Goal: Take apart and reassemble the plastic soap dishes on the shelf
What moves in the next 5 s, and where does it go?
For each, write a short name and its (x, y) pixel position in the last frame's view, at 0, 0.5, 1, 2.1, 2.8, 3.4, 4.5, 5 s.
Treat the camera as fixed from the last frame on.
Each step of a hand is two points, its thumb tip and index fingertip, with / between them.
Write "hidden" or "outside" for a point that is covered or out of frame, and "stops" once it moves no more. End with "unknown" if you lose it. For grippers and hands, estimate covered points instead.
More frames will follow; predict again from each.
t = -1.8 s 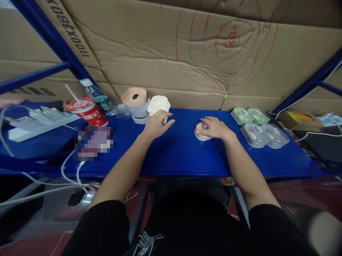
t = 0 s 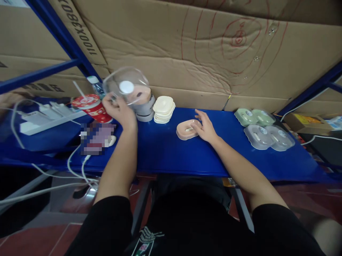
pink slotted soap dish tray: (188, 129) (188, 129) (188, 127) hidden (140, 90) stops
clear soap dish lid: (127, 87) (122, 106) (125, 107) stops
cream soap dish base: hidden hidden (186, 134) (186, 134) (188, 130) (193, 120) (163, 104) (163, 103)
clear soap dish lid: (246, 115) (246, 115) (246, 115) (246, 115) (246, 115) (246, 115) (208, 115) (190, 121)
green slotted soap dish tray: (246, 117) (246, 117) (246, 117) (246, 117) (246, 117) (246, 117) (208, 117) (197, 125)
left hand: (122, 100)/(122, 95) (99, 96)/(112, 102) (183, 132)/(181, 119) unknown
right hand: (191, 125)/(195, 107) (190, 125)/(191, 112) (185, 137)/(189, 117) (186, 131)/(187, 118) (189, 141)/(189, 120) (191, 132)/(195, 108) (200, 126)/(206, 115) (203, 117)/(194, 117)

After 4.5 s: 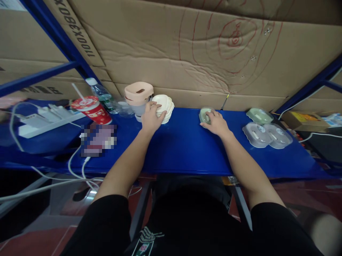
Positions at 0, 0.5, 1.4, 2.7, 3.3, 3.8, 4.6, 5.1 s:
pink slotted soap dish tray: (139, 90) (139, 90) (139, 90) (139, 90) (139, 90) (149, 96) stops
clear soap dish lid: (207, 114) (189, 120) (119, 103) (123, 106) stops
green slotted soap dish tray: (207, 117) (196, 124) (195, 123) (186, 118) (194, 113) (193, 116) stops
left hand: (165, 112)/(161, 107) (182, 123)/(182, 114) (107, 97)/(113, 98) (183, 123)/(180, 110) (166, 112)/(161, 106) (154, 110)/(148, 95) (151, 108)/(148, 96) (152, 107)/(145, 98)
right hand: (200, 125)/(205, 114) (202, 116)/(193, 117) (193, 123)/(193, 114) (189, 128)/(185, 118) (201, 114)/(198, 114) (203, 113)/(200, 117) stops

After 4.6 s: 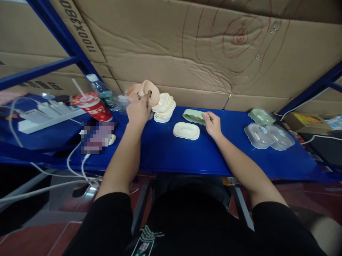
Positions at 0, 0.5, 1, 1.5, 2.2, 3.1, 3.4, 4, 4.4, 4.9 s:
pink slotted soap dish tray: (150, 93) (149, 91) (137, 88) (137, 95) stops
green slotted soap dish tray: (194, 116) (194, 117) (194, 116) (195, 117) (193, 117) (137, 85) stops
cream soap dish base: (186, 131) (186, 131) (186, 131) (186, 131) (186, 131) (186, 131) (187, 130) (189, 125) (173, 101) (162, 101)
left hand: (152, 106)/(149, 94) (153, 105)/(146, 96) (140, 97)/(127, 85) (149, 99)/(138, 85) (182, 118)/(179, 116) (142, 95)/(133, 85) (145, 93)/(135, 83) (185, 133)/(186, 122) (173, 113)/(166, 105) (166, 109)/(160, 102)
right hand: (204, 113)/(201, 117) (202, 113)/(200, 117) (202, 113)/(200, 118) (203, 113)/(200, 118) (212, 109)/(201, 109) (193, 123)/(191, 120) (189, 131)/(188, 121) (193, 130)/(191, 121) (195, 124)/(199, 106) (193, 124)/(192, 115)

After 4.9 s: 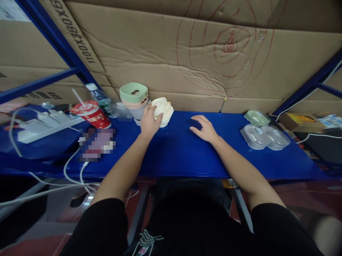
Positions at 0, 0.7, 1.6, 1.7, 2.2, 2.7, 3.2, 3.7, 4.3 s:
clear soap dish lid: (255, 135) (231, 131) (190, 127) (190, 126) (189, 123) (101, 82) (114, 103) (117, 105) (121, 109)
grey slotted soap dish tray: (255, 138) (231, 134) (190, 132) (190, 133) (190, 133) (190, 133) (190, 133) (189, 132) (190, 126)
left hand: (163, 114)/(157, 107) (168, 117)/(165, 110) (185, 136)/(185, 123) (184, 134)/(184, 120) (185, 134)/(184, 117) (112, 92)/(87, 73) (125, 104)/(110, 89) (138, 99)/(131, 87) (186, 138)/(183, 116)
right hand: (190, 128)/(189, 119) (213, 119)/(219, 109) (189, 139)/(190, 120) (189, 136)/(191, 117) (189, 136)/(192, 114) (194, 127)/(201, 107) (195, 126)/(199, 109) (191, 142)/(190, 121) (191, 138)/(191, 116)

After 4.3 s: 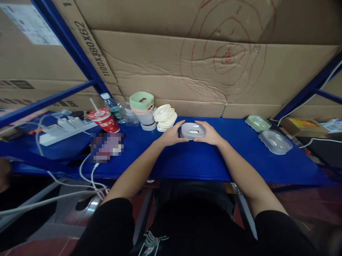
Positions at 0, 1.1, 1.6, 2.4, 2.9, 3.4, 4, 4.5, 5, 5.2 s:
grey slotted soap dish tray: (192, 130) (139, 95) stops
cream soap dish base: hidden (191, 138) (191, 139) (165, 107) (165, 111) stops
clear soap dish lid: (258, 122) (258, 122) (258, 122) (258, 122) (258, 122) (249, 121) (203, 133) (188, 119) (110, 94) (120, 103)
green slotted soap dish tray: (258, 124) (258, 124) (258, 124) (258, 124) (258, 124) (248, 123) (204, 136) stops
left hand: (188, 141)/(186, 121) (146, 96)/(126, 92) (146, 99)/(131, 90) (168, 112)/(162, 105) (168, 118)/(163, 108) (187, 132)/(187, 126) (193, 141)/(193, 125) (186, 127)/(179, 109) (126, 102)/(97, 87) (135, 103)/(112, 92)
right hand: (193, 142)/(193, 121) (194, 149)/(191, 131) (195, 149)/(191, 130) (198, 130)/(201, 113) (222, 118)/(231, 110) (235, 123)/(248, 118) (200, 144)/(196, 131) (201, 141)/(202, 119) (202, 134)/(203, 120) (203, 134)/(204, 120)

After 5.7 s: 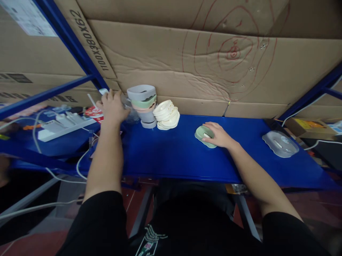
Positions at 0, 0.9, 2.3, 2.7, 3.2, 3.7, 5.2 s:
green slotted soap dish tray: (206, 136) (200, 135) (138, 79) (139, 84) stops
cream soap dish base: hidden (198, 146) (197, 143) (197, 143) (197, 143) (193, 136) (170, 105)
grey soap dish with clear lid: (281, 144) (281, 144) (281, 144) (281, 144) (281, 144) (281, 144) (217, 127)
left hand: (134, 107)/(120, 91) (195, 148)/(193, 124) (140, 90)/(130, 82) (147, 94)/(134, 81) (196, 151)/(196, 137) (194, 149)/(187, 142) (165, 110)/(161, 107)
right hand: (202, 141)/(201, 125) (201, 145)/(198, 124) (206, 130)/(212, 113) (205, 132)/(210, 115) (201, 155)/(195, 135) (229, 122)/(234, 112) (214, 134)/(217, 120)

